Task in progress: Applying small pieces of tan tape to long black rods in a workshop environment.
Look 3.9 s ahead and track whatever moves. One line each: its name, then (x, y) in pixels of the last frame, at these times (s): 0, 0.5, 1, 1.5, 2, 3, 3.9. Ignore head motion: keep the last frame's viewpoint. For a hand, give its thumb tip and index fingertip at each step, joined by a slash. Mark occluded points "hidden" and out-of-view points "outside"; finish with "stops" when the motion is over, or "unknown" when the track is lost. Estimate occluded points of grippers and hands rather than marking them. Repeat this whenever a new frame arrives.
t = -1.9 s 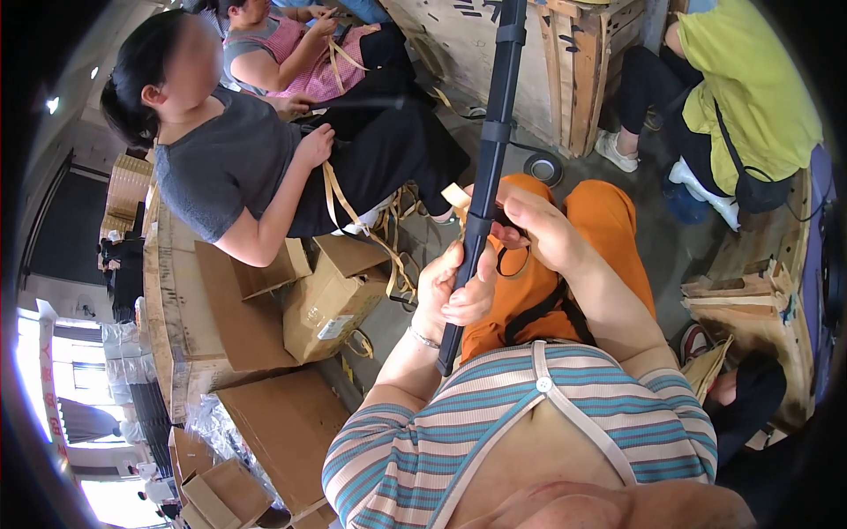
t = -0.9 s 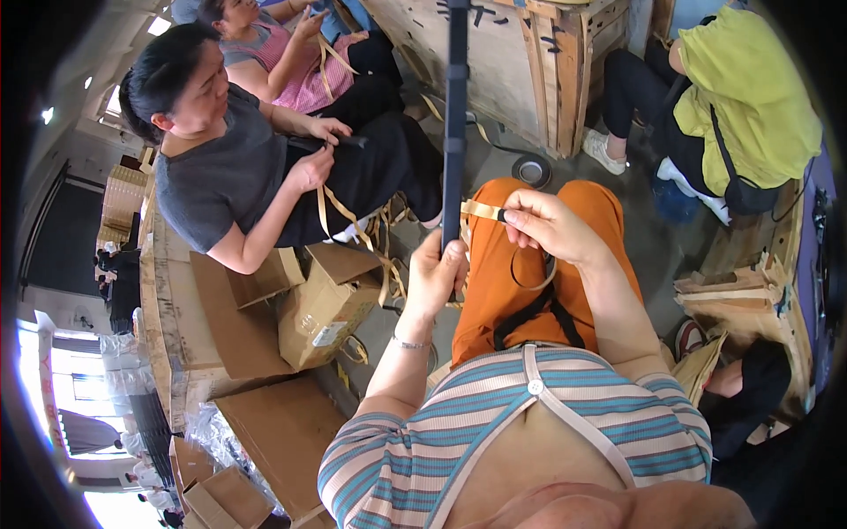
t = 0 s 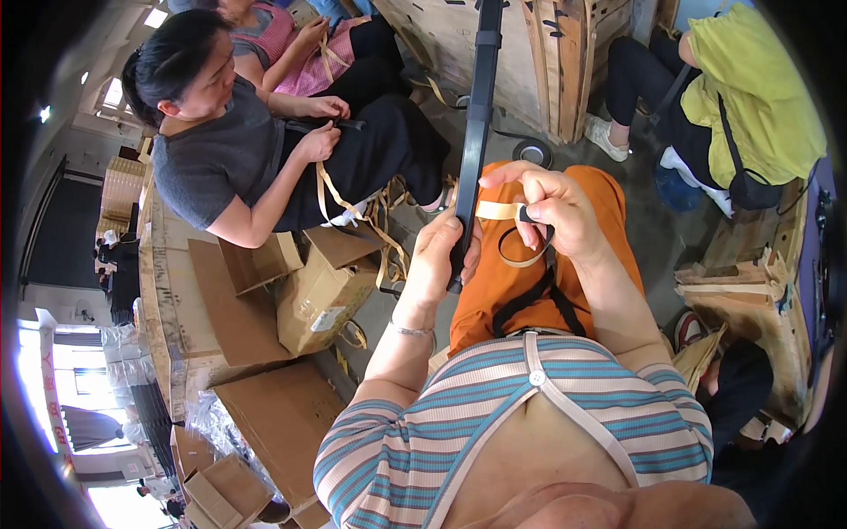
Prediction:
long black rod with foam bands: (478, 122) (471, 121) (480, 124) (485, 127) (486, 128) (481, 131) (412, 143)
coil of black foam tape with tan backing: (524, 241) (521, 245) (518, 246) (518, 245) (518, 245) (518, 248) (506, 226)
left hand: (455, 214)/(476, 229) (457, 212)/(476, 230) (463, 219)/(479, 235) (468, 221)/(482, 238) (469, 223)/(481, 238) (452, 235)/(465, 266) (437, 239)/(434, 249)
right hand: (529, 204)/(551, 215) (507, 198)/(504, 207) (488, 201)/(489, 205) (488, 197)/(493, 206) (493, 203)/(495, 209) (485, 214)/(491, 226) (484, 227)/(502, 224)

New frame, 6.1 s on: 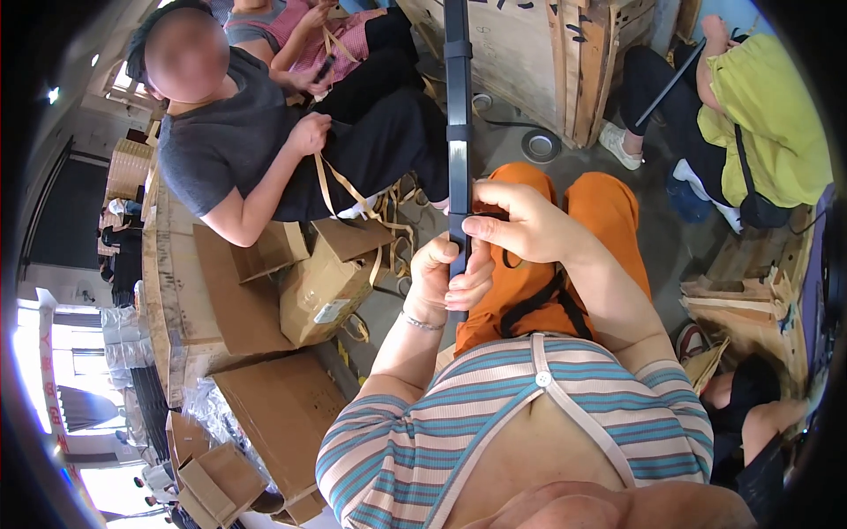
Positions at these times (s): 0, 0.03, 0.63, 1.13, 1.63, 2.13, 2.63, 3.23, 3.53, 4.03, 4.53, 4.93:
long black rod with foam bands: (458, 138) (459, 136) (455, 121) (432, 133) (443, 112) (495, 105) (518, 143) (515, 119) (516, 105) (460, 49) outside outside
coil of black foam tape with tan backing: (513, 254) (513, 253) (515, 245) (513, 213) (518, 198) (518, 173) (525, 185) (532, 198) (535, 204) (545, 197) (564, 182) (563, 183)
left hand: (444, 245)/(461, 270) (445, 244)/(465, 268) (443, 200)/(475, 211) (423, 216)/(460, 245) (426, 199)/(448, 250) (507, 223)/(514, 242) (499, 201)/(534, 227) (536, 226)/(539, 227) (529, 242)/(523, 252) (478, 131)/(482, 141) outside outside
right hand: (469, 227)/(466, 215) (467, 226)/(465, 216) (484, 203)/(490, 204) (507, 191)/(512, 201) (494, 144)/(490, 146) (495, 175)/(498, 155) (523, 166)/(510, 150) (522, 171)/(511, 151) (523, 167)/(505, 146) (536, 155)/(528, 155) (552, 140)/(547, 143) (546, 146)/(542, 149)

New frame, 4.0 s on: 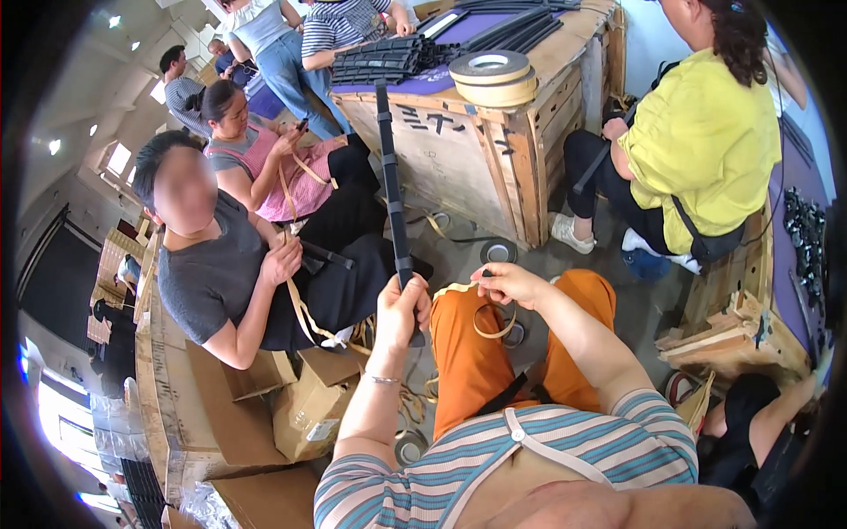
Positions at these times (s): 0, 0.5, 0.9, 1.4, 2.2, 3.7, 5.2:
long black rod with foam bands: (394, 205) (443, 60) (448, 54) (436, 74) stops
long black rod: hidden hidden hidden hidden (452, 41) (358, 193) (463, 314)
coil of black foam tape with tan backing: (494, 315) (513, 294) (512, 296) (500, 300) (508, 296) (532, 339) (506, 350)
left hand: (417, 277)/(422, 285) (413, 113)/(412, 124) (431, 89)/(409, 90) (469, 50)/(460, 50) (460, 36)/(460, 44) (417, 329)/(426, 311) (445, 349)/(443, 352)
right hand: (480, 280)/(473, 280) (496, 258)/(493, 261) (492, 265)/(490, 268) (482, 272)/(480, 276) (494, 260)/(492, 262) (520, 313)/(522, 316) (499, 333)/(494, 340)

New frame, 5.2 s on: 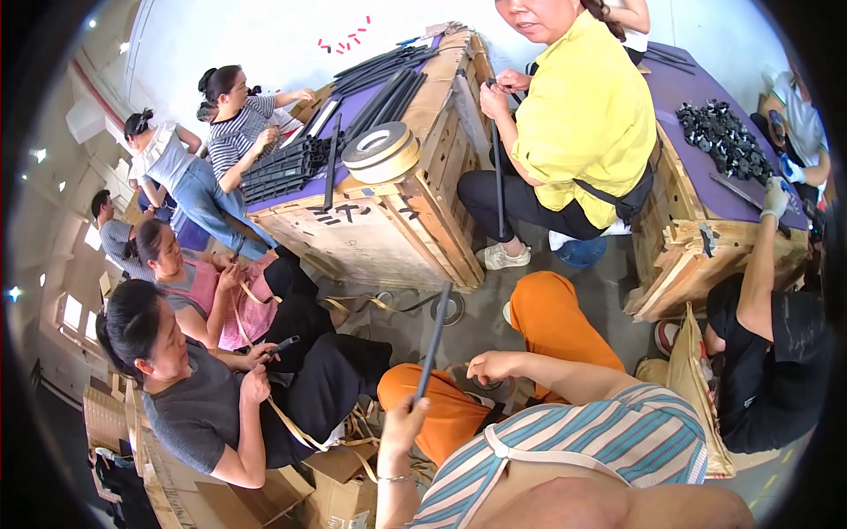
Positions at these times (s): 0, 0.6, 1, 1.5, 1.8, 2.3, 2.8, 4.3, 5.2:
long black rod: (427, 364) (434, 362) (453, 365) (429, 372) (445, 375) (422, 368) (408, 356) (410, 359) (395, 378)
coil of black foam tape with tan backing: (484, 381) (498, 401) (497, 404) (470, 401) (472, 408) (479, 387) (460, 343) (446, 344) (434, 354)
left hand: (425, 400)/(425, 403) (457, 391)/(450, 382) (466, 394)/(467, 383) (445, 389)/(447, 393) (452, 393)/(457, 399) (450, 388)/(444, 385) (410, 370)/(436, 363) (415, 382)/(439, 389) (402, 385)/(402, 386)
right hand: (471, 369)/(470, 377) (458, 382)/(441, 381) (459, 390)/(453, 394) (462, 384)/(464, 384) (463, 401)/(468, 404) (464, 385)/(470, 386) (438, 310)/(443, 321) (406, 320)/(409, 322) (387, 331)/(392, 332)

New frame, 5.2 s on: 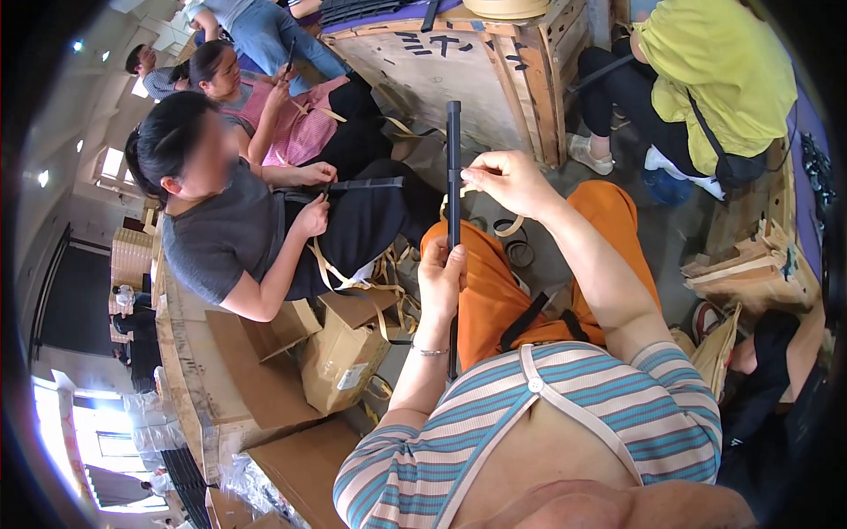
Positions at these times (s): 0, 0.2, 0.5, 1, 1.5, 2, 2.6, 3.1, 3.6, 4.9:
long black rod: (454, 233) (448, 236) (436, 235) (433, 237) (433, 240) (409, 247) (409, 250) (422, 248) (432, 248) (481, 231)
coil of black foam tape with tan backing: (508, 220) (505, 223) (493, 222) (499, 227) (501, 227) (511, 236) (515, 233) (518, 241) (504, 256) (511, 253)
left hand: (460, 244)/(458, 245) (449, 249)/(457, 251) (435, 247)/(449, 246) (426, 242)/(446, 249) (423, 244)/(444, 252) (409, 254)/(424, 257) (401, 263)/(425, 269) (408, 268)/(438, 286) (421, 265)/(448, 279) (458, 268)/(496, 293)
right hand: (465, 176)/(468, 180) (461, 180)/(465, 184) (445, 176)/(453, 183) (457, 181)/(464, 186) (460, 185)/(470, 190) (465, 195)/(490, 206) (464, 198)/(502, 205) (463, 200)/(487, 201) (448, 210)/(449, 206) (496, 189)/(469, 193)

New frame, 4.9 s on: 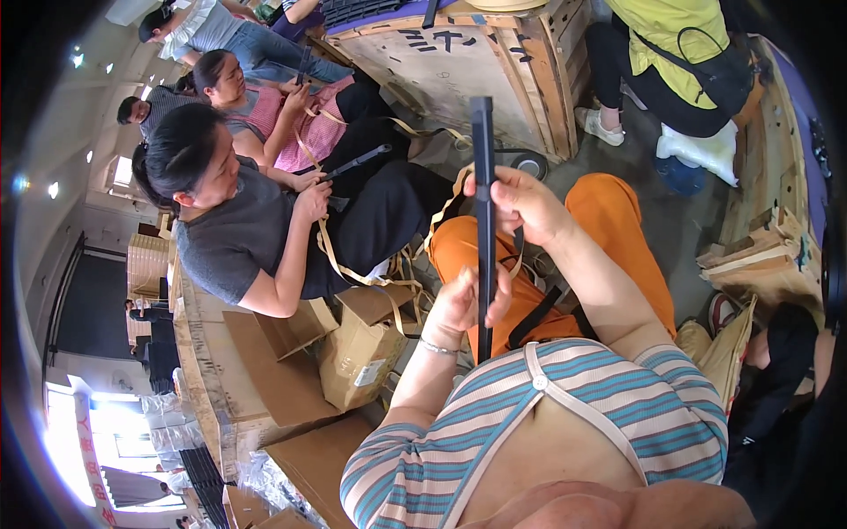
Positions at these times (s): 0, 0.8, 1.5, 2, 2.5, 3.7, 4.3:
long black rod: (486, 227) (411, 220) (452, 211) (451, 209) (453, 219) (434, 208) (398, 220)
coil of black foam tape with tan backing: (516, 249) (522, 284) (515, 255) stops
left hand: (464, 265)/(504, 288) (450, 236)/(438, 241) (455, 249)/(470, 258) (455, 249)/(471, 258) (458, 251)/(472, 263) (432, 252)/(457, 250) (405, 252)/(423, 251)
right hand: (497, 184)/(472, 190) (479, 259)/(489, 268) (465, 206)/(470, 211) (464, 208)/(470, 211) (456, 214)/(466, 218) (468, 212)/(478, 216) (480, 218)/(492, 224)

